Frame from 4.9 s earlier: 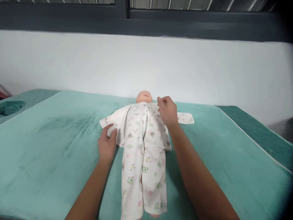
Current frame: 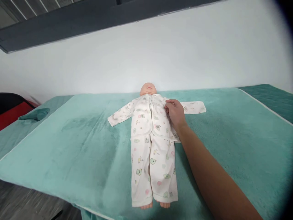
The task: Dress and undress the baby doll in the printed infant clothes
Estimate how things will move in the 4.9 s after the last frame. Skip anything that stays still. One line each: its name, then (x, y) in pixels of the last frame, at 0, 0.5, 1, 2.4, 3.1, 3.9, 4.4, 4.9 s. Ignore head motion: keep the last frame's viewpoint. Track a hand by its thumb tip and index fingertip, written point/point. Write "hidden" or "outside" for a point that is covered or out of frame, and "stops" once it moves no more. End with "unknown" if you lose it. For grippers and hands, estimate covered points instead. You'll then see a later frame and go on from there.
right hand: (167, 106)/(166, 103) (167, 107)/(166, 103) (167, 107)/(166, 103) (166, 107)/(165, 104) (166, 107)/(165, 104) (149, 96)/(153, 98) (149, 91)/(150, 94) (151, 93)/(150, 95)

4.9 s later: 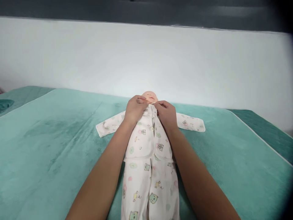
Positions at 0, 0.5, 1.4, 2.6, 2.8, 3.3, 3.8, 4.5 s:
left hand: (149, 105)/(147, 100) (150, 104)/(145, 100) (148, 105)/(145, 98) (147, 111)/(150, 108) (146, 111)/(150, 108) (144, 116)/(148, 111) (144, 120)/(149, 115) (145, 120)/(151, 116)
right hand: (156, 105)/(154, 106) (155, 105)/(153, 106) (150, 111)/(145, 111) unknown

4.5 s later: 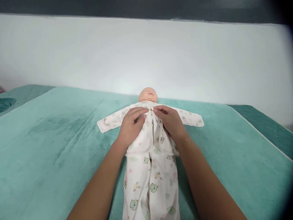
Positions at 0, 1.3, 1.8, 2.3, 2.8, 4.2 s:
left hand: (145, 116)/(151, 111) (148, 117)/(156, 112) (146, 117)/(153, 113) (145, 117)/(152, 113) (150, 122)/(152, 124) (155, 124)/(152, 123)
right hand: (155, 110)/(152, 111) (154, 114)/(153, 112) (156, 111)/(155, 109) (149, 127)/(155, 121) (150, 135)/(159, 132) (154, 132)/(155, 125)

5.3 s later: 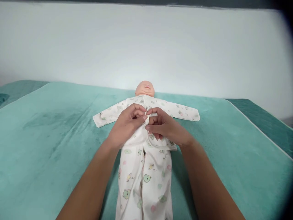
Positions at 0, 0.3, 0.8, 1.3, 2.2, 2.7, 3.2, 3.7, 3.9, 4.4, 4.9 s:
left hand: (148, 115)/(147, 113) (148, 118)/(149, 115) (147, 122)/(147, 118) (147, 116)/(147, 114) (143, 116)/(146, 115) (138, 111)/(142, 112) (116, 114)/(121, 104) (110, 116)/(111, 106) (100, 116)/(103, 107) (88, 120)/(91, 115) (96, 131)/(97, 122)
right hand: (146, 127)/(147, 117) (148, 127)/(148, 117) (151, 117)/(150, 116) (151, 117)/(149, 116) unknown

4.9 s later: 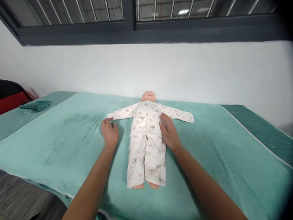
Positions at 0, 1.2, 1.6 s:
left hand: (114, 124)/(114, 118) (129, 133)/(129, 135) (130, 135)/(127, 132)
right hand: (162, 122)/(160, 116) (167, 138)/(166, 132) (170, 147)/(171, 139)

